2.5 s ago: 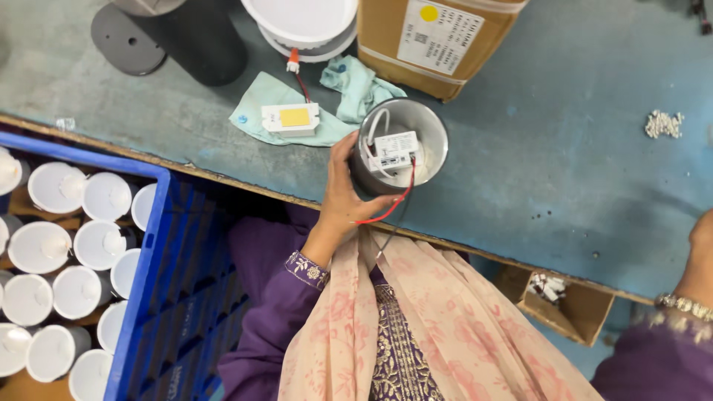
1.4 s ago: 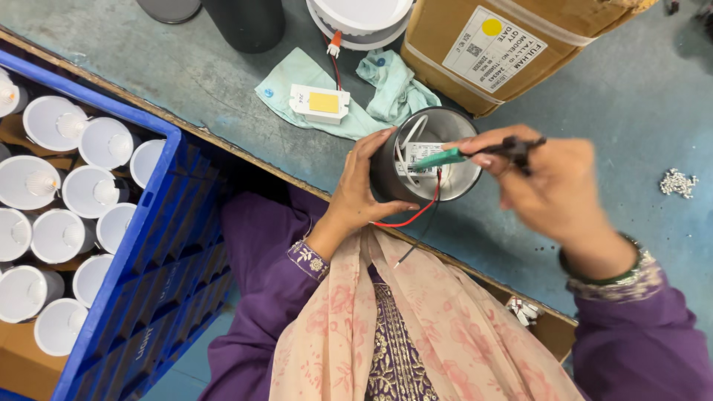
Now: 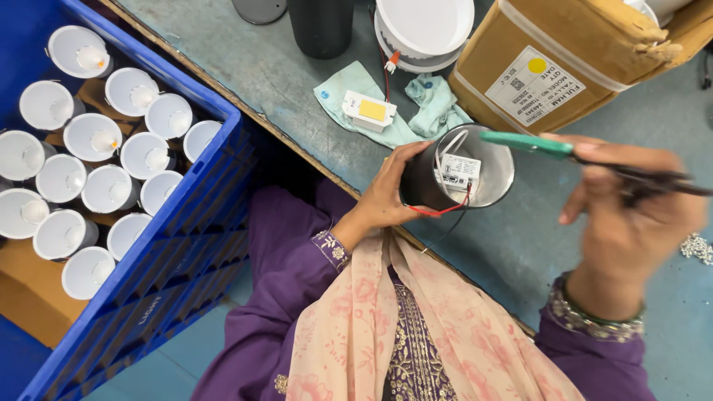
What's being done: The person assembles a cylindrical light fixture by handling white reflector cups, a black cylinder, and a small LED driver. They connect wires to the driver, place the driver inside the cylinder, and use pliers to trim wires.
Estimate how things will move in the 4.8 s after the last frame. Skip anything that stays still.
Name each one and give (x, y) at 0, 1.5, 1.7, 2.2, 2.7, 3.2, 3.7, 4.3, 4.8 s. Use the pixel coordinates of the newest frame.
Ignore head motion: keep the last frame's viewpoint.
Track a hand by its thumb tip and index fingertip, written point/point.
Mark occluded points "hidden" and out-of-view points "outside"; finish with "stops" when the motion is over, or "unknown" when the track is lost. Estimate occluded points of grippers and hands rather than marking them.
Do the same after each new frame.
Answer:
black cylindrical light housing: (457, 170) (451, 174) (451, 174) (451, 174) (445, 179) (461, 172) (463, 172) (440, 178) (423, 160)
green-handled pliers: (590, 159) (559, 216) stops
dark round lid with holes: (258, 4) outside (298, 63) (429, 149) (479, 171) (518, 171) (510, 173) (523, 174) (415, 124)
left hand: (437, 217)/(426, 144) (273, 24)/outside (273, 85)/(290, 36) (388, 163)/(426, 116) (447, 224)/(436, 93) (452, 214)/(434, 72) (445, 218)/(438, 78) (466, 225)/(486, 130) (417, 150)/(404, 87)
right hand: (545, 157)/(543, 153) (454, 206)/(451, 185) (468, 173)/(475, 155) (447, 174)/(452, 159) (456, 184)/(456, 160) (513, 190)/(526, 172) (458, 162)/(466, 157) (451, 190)/(448, 177) (448, 208)/(494, 155)

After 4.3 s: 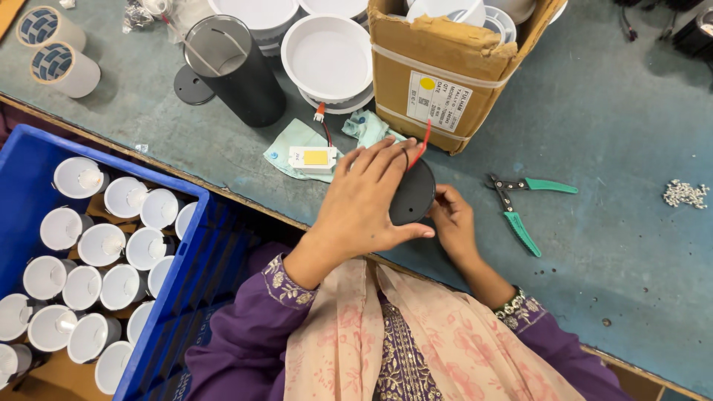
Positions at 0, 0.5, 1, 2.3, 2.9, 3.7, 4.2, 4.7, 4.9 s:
black cylindrical light housing: (403, 195) (372, 186) (350, 250) (397, 237) (393, 245) (359, 247) (345, 242) (338, 256) (341, 251)
dark round lid with holes: (403, 189) (321, 161) (292, 244) (335, 230) (339, 240) (306, 246) (292, 240) stops
left hand: (431, 234)/(416, 145) (362, 179)/(338, 128) (279, 235)/(309, 204) (318, 215)/(342, 189) (329, 215)/(349, 193) (296, 231)/(314, 205) (280, 232)/(298, 207) (282, 229)/(307, 210) (278, 232)/(301, 208)
right hand: (431, 199)/(425, 189) (419, 221)/(451, 159) (378, 291)/(391, 239) (423, 271)/(450, 213) (421, 280)/(445, 222) (389, 282)/(408, 217) (378, 252)/(394, 197) (367, 302)/(377, 230) (374, 290)/(384, 223)

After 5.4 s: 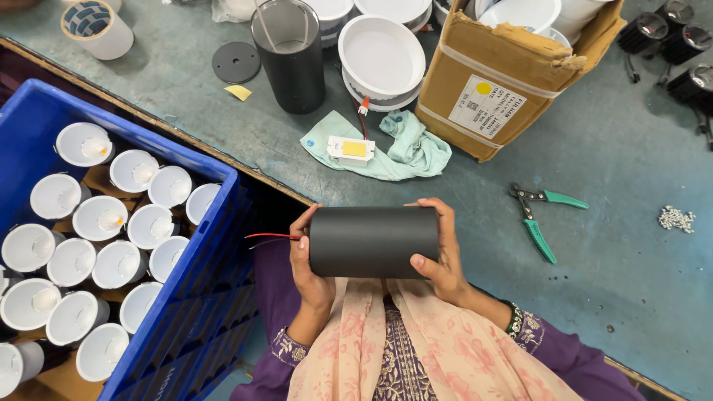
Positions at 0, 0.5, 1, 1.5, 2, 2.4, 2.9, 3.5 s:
black cylindrical light housing: (373, 242) (372, 257) (364, 256) (370, 241) (371, 248) (370, 239) (394, 206) (399, 206)
dark round lid with holes: (311, 241) (313, 249) (306, 249) (309, 249) (308, 253) (307, 243) (338, 201) (339, 202)
left hand: (300, 240)/(315, 207) (310, 228)/(334, 213) (298, 233)/(323, 212) (297, 253)/(303, 213) (296, 241)/(316, 217) (293, 232)/(314, 208) (325, 183)/(342, 171) (329, 189)/(344, 170)
right hand: (415, 258)/(423, 203) (405, 297)/(398, 261) (400, 297)/(401, 249) (418, 219)/(405, 202) (403, 278)/(417, 199) (404, 268)/(418, 195) (416, 230)/(443, 177) (435, 227)/(447, 171)

